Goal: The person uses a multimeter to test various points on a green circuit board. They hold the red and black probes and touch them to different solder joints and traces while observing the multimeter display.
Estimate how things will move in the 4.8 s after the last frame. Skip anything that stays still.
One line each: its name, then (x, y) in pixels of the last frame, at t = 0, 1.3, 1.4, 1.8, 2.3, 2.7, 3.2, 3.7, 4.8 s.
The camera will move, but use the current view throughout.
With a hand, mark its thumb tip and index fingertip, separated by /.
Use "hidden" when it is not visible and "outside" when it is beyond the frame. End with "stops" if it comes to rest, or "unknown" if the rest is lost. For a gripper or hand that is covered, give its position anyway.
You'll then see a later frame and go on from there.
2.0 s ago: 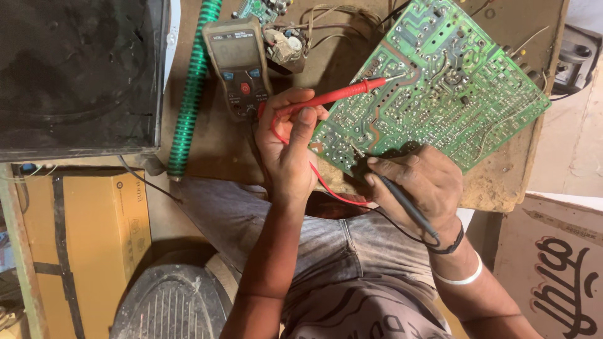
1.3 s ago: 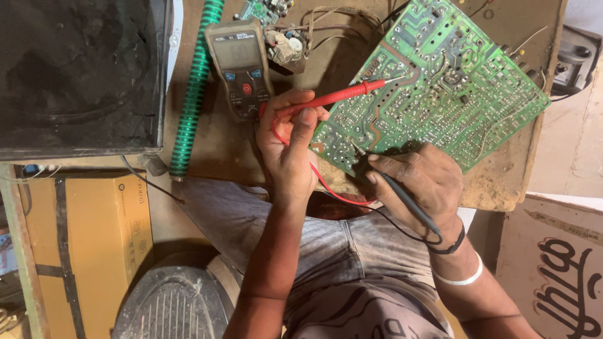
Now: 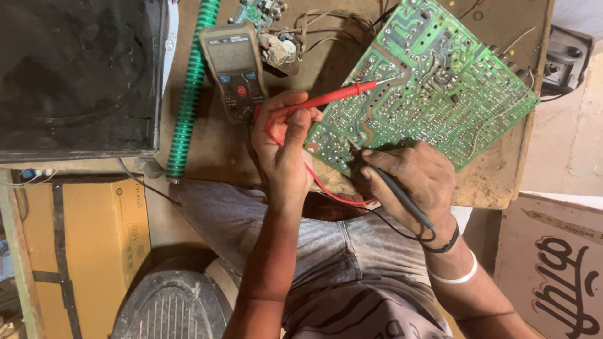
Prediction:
red multimeter probe: (334, 96) (334, 94) (333, 93) (333, 93) (334, 94) (334, 89) (325, 85) (324, 84) (340, 88)
black multimeter probe: (396, 189) (397, 186) (397, 184) (397, 186) (393, 185) (417, 178) (430, 177) (393, 193) (438, 173)
large green circuit board: (430, 95) (430, 95) (430, 95) (430, 95) (430, 95) (430, 95) (430, 85) (403, 89) (403, 90)
left hand: (303, 113)/(301, 97) (305, 110)/(304, 92) (305, 110)/(304, 92) (305, 110)/(302, 94) (305, 110)/(301, 93) (302, 110)/(299, 93) (279, 112)/(284, 93) (284, 110)/(286, 88) (306, 109)/(307, 91)
right hand: (367, 169)/(372, 157) (365, 162)/(372, 149) (367, 161)/(374, 147) (365, 163)/(371, 150) (364, 164)/(370, 151) (390, 147)/(401, 140) (401, 146)/(409, 139) (369, 181)/(373, 166) (414, 143)/(418, 128)

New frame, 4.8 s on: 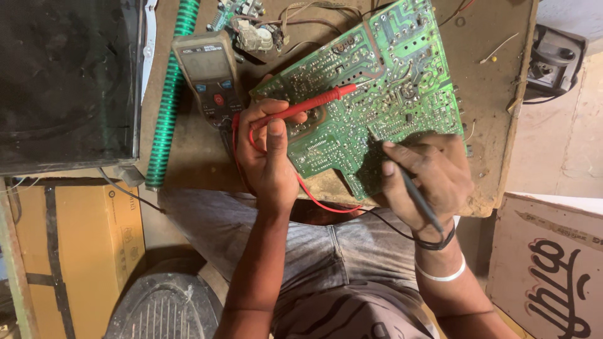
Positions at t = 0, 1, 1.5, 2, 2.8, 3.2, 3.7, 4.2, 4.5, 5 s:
right hand: (388, 157)/(393, 142) (395, 150)/(401, 140) (394, 151)/(397, 140) (393, 151)/(398, 140) (378, 162)/(379, 151) stops

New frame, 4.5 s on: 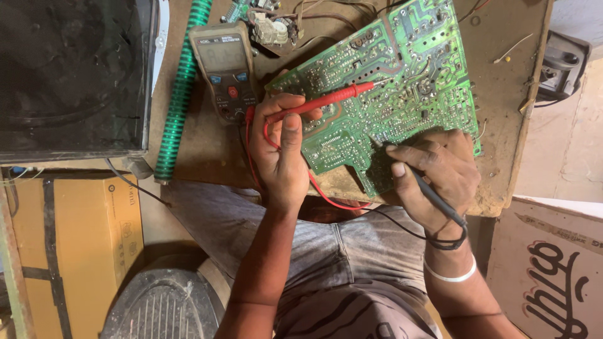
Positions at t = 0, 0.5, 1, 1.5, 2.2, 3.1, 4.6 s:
black multimeter probe: (426, 189) (424, 189) (435, 186) (466, 179) (476, 166) (462, 160) (469, 156)
right hand: (391, 160)/(392, 147) (390, 161)/(392, 148) (408, 151)/(416, 139) (445, 134)/(456, 128) (451, 127)/(457, 122) (444, 134)/(462, 131) (454, 133)/(469, 111)

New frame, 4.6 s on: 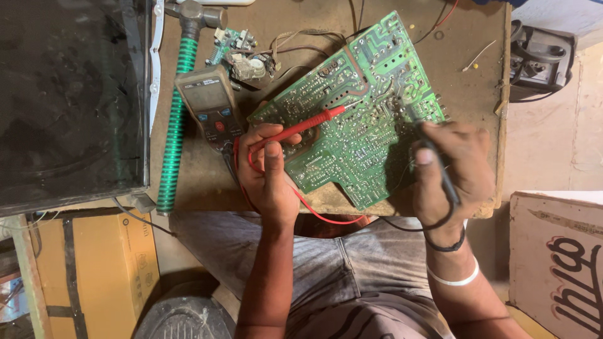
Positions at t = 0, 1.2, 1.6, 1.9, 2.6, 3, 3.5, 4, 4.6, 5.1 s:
black multimeter probe: (438, 163) (441, 180) (443, 177) (455, 181) (450, 179) (451, 180) (472, 189) (489, 199) (460, 232) (420, 217)
right hand: (421, 143)/(432, 122) (417, 145)/(417, 138) (420, 142)/(419, 133) (429, 144)/(439, 137) (422, 145)/(429, 135) (422, 147)/(429, 135) (453, 159)/(446, 151) (466, 164)/(460, 152) (430, 195)/(432, 190) (391, 186)/(395, 178)

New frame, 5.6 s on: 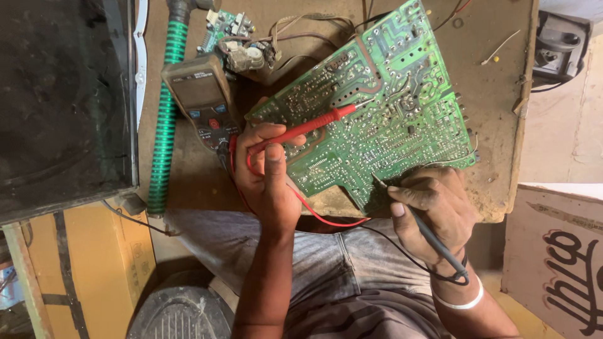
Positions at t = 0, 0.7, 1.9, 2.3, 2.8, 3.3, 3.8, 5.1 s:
black multimeter probe: (424, 229) (424, 232) (395, 237) (400, 240) (400, 242) (435, 246) (450, 239) (425, 246)
right hand: (391, 196)/(395, 190) (390, 197)/(394, 190) (361, 203)/(365, 194) (367, 206)/(370, 199) (364, 209)/(369, 201) (410, 210)/(411, 197) (424, 201)/(430, 184) (397, 206)/(401, 206)

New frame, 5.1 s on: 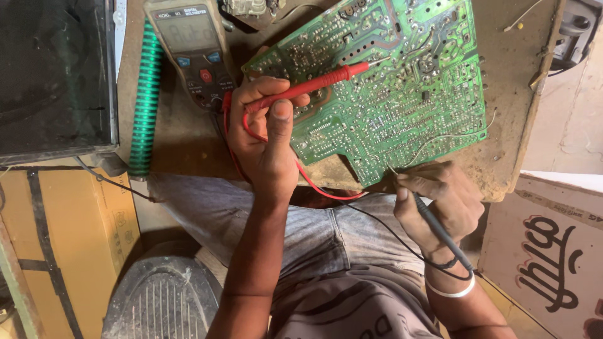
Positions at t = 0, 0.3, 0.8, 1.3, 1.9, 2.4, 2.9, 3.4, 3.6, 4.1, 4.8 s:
black multimeter probe: (431, 220) (436, 222) (439, 218) (476, 207) (475, 212) (488, 213) (476, 210) (487, 210) (486, 207) (480, 207) (480, 206)
right hand: (403, 178)/(408, 178) (405, 178)/(410, 176) (406, 181)/(409, 177) (445, 175)/(452, 165) (449, 167)/(453, 164) (462, 164)/(465, 157) (447, 165)/(454, 157) (450, 162)/(452, 156) stops

